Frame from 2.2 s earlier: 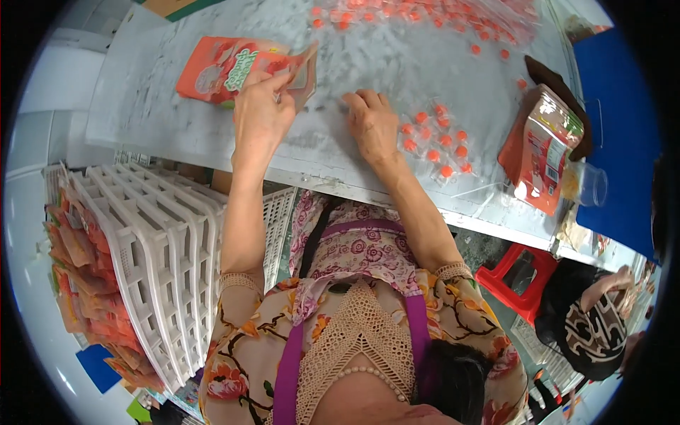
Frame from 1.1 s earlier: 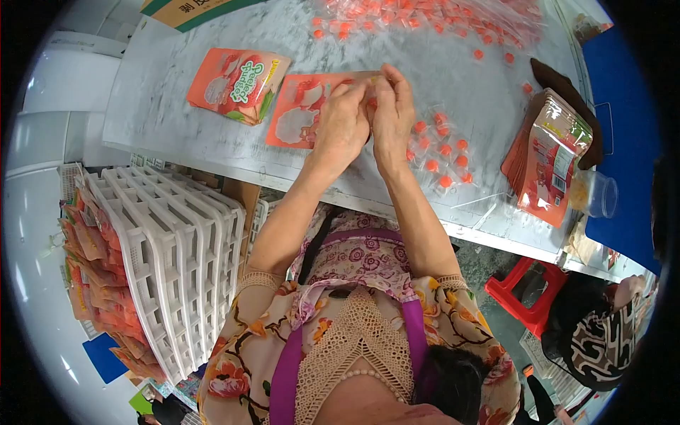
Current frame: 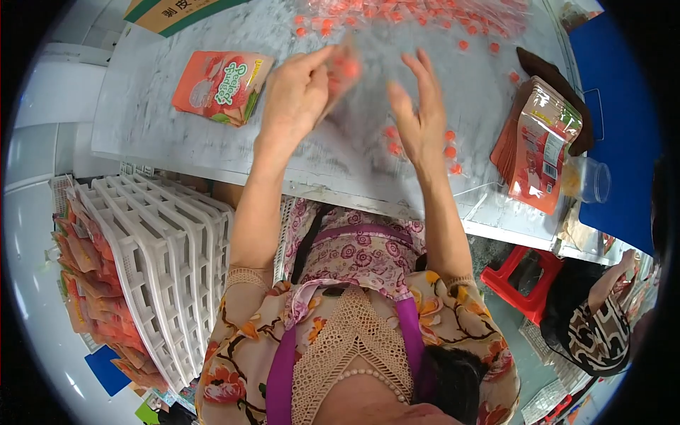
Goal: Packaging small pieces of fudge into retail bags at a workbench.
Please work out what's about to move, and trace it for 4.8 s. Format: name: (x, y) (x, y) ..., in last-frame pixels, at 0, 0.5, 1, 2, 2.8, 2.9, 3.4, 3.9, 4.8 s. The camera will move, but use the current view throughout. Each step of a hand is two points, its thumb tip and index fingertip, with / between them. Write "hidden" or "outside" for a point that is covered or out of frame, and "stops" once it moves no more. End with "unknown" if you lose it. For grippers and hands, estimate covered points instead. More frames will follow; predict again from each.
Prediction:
orange Peeled Fudge pouch: (336, 76) (350, 82) (402, 85) (385, 105) (384, 83) (390, 84) (395, 79) (357, 88) (341, 93)
handful of wrapped orange fudge: (397, 140) (401, 134) (469, 75) (412, 92) hidden hidden hidden hidden hidden
few wrapped orange fudge pieces: (453, 153) (453, 153) (453, 153) (453, 153) (482, 129) (503, 113) (411, 73) (380, 53) hidden
left hand: (324, 71)/(333, 53) (337, 74)/(341, 53) (390, 91)/(410, 64) (385, 80)/(400, 63) (368, 65)/(375, 42) (377, 68)/(384, 45) (371, 65)/(386, 39) (317, 47)/(310, 27) (297, 84)/(299, 77)
right hand: (385, 94)/(404, 59) (388, 132)/(393, 116) (474, 49)/(466, 51) (419, 57)/(428, 32) (474, 116)/(475, 116) (512, 89)/(507, 86) (458, 12)/(432, 6) (400, 89)/(409, 69) (407, 62)/(409, 59)

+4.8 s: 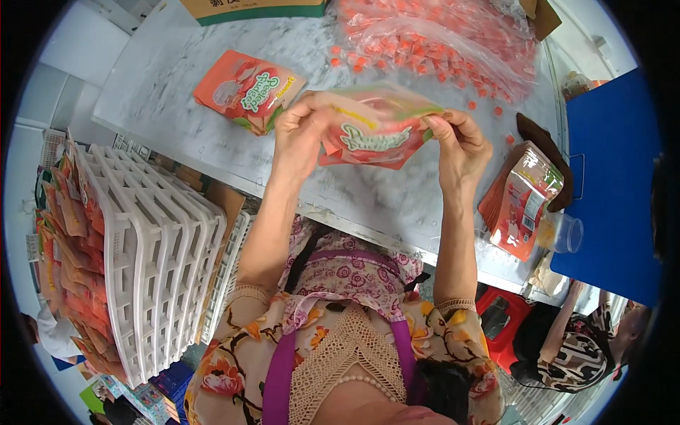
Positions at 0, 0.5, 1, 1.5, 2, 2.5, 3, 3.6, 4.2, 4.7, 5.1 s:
orange Peeled Fudge pouch: (373, 130) (358, 157) (352, 171) (331, 176) (182, 239) (83, 335) (90, 335) hidden hidden hidden hidden
orange Peeled Fudge pouch: (249, 90) (249, 90) (249, 90) (249, 90) (249, 90) (249, 90) (249, 90) (249, 90) (233, 86) stops
stack of empty orange pouches: (248, 93) (248, 93) (248, 93) (248, 93) (248, 93) (248, 93) (248, 93) (248, 93) (239, 79) (241, 87) (241, 87)
handful of wrapped orange fudge: hidden hidden hidden hidden hidden hidden hidden hidden (425, 92) (416, 163) (414, 179)
left hand: (336, 112)/(338, 106) (351, 140)/(355, 128) (348, 159)/(348, 149) (324, 156)/(313, 147) (123, 287)/(95, 284) (96, 341)/(92, 339) (90, 337)/(90, 340) (249, 177)/(234, 152) (269, 122)/(256, 94) (366, 143)/(378, 127) (397, 179)/(404, 163)
right hand: (433, 117)/(434, 114) (382, 139)/(393, 114) (368, 155)/(380, 145) (369, 154)/(394, 137) (193, 214)/(192, 185) (57, 323)/(55, 299) (88, 326)/(69, 307) (361, 86)/(356, 72) (431, 91)/(440, 82) (454, 156)/(452, 146) (423, 178)/(428, 155)

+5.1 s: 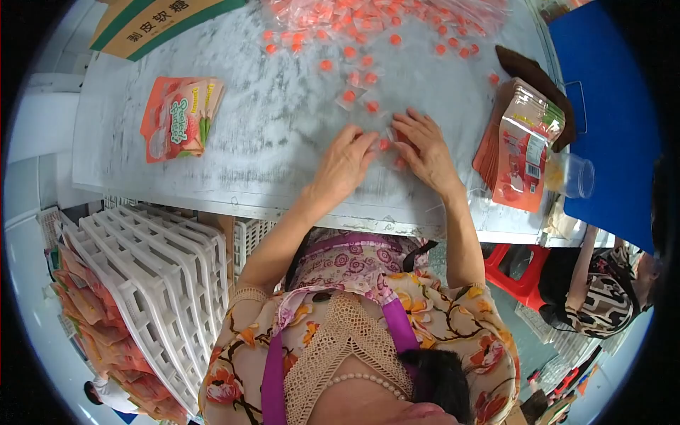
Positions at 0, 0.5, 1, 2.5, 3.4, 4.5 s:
handful of wrapped orange fudge: (391, 149) (419, 171) stops
handful of wrapped orange fudge: (356, 83) (356, 83) (353, 84) (348, 141) (369, 169) (369, 169)
few wrapped orange fudge pieces: hidden hidden hidden (340, 42) (335, 40) (316, 82)
left hand: (372, 155)/(375, 136) (383, 176)/(390, 155) (331, 91)/(336, 71) (317, 165)/(327, 121) (301, 56)/(298, 33) (288, 78)/(287, 53)
right hand: (401, 145)/(400, 118) (470, 143)/(458, 127) (401, 105)/(395, 84) (409, 114)/(388, 102) (372, 51)/(354, 38) (352, 79)/(326, 68)

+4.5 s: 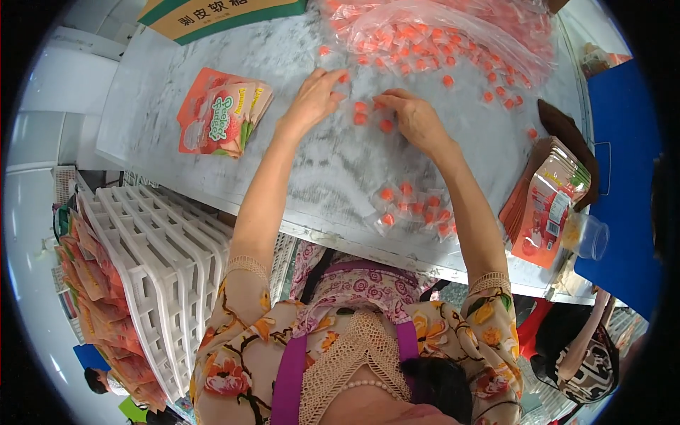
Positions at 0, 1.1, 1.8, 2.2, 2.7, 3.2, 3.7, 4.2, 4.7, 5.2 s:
orange Peeled Fudge pouch: (217, 119) (230, 121) (290, 146) (262, 139) (293, 140) (322, 158) (315, 172) (320, 168) (318, 135) (307, 147)
handful of wrapped orange fudge: (439, 216) (439, 216) (439, 216) (439, 216) (439, 216) (439, 216) (439, 216) (439, 216) (439, 213) (414, 189)
handful of wrapped orange fudge: (398, 204) (385, 198) (394, 193) (383, 194) (373, 172) (419, 149) (391, 167) (389, 162) hidden hidden
few wrapped orange fudge pieces: (368, 109) (381, 182) hidden hidden hidden hidden hidden hidden hidden hidden
left hand: (338, 98)/(342, 73) (244, 139)/(238, 138) (276, 171)/(280, 164) (246, 152)/(245, 141) (285, 154)/(286, 138) (346, 163)/(363, 141) (359, 152)/(367, 135) (369, 153)/(378, 134) (301, 121)/(308, 97) (288, 130)/(292, 108)
right hand: (401, 112)/(378, 97) (355, 206)/(340, 191) (311, 207)/(301, 193) (357, 227)/(365, 178) (360, 180)/(359, 164) (430, 133)/(425, 121) (399, 157)/(396, 140) (394, 152)/(398, 131) (418, 222)/(450, 188) (401, 191)/(408, 179)

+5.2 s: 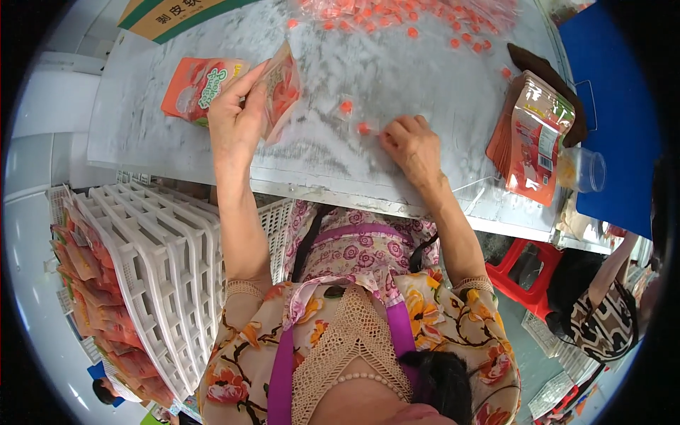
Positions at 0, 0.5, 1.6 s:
orange Peeled Fudge pouch: (278, 93) (275, 99) (303, 128)
handful of wrapped orange fudge: (395, 136) (356, 127) (345, 93)
left hand: (260, 83)/(263, 65) (261, 91)/(262, 71) (331, 93)/(337, 73)
right hand: (382, 140)/(387, 127) (352, 134)/(348, 118) (362, 79)/(358, 67)

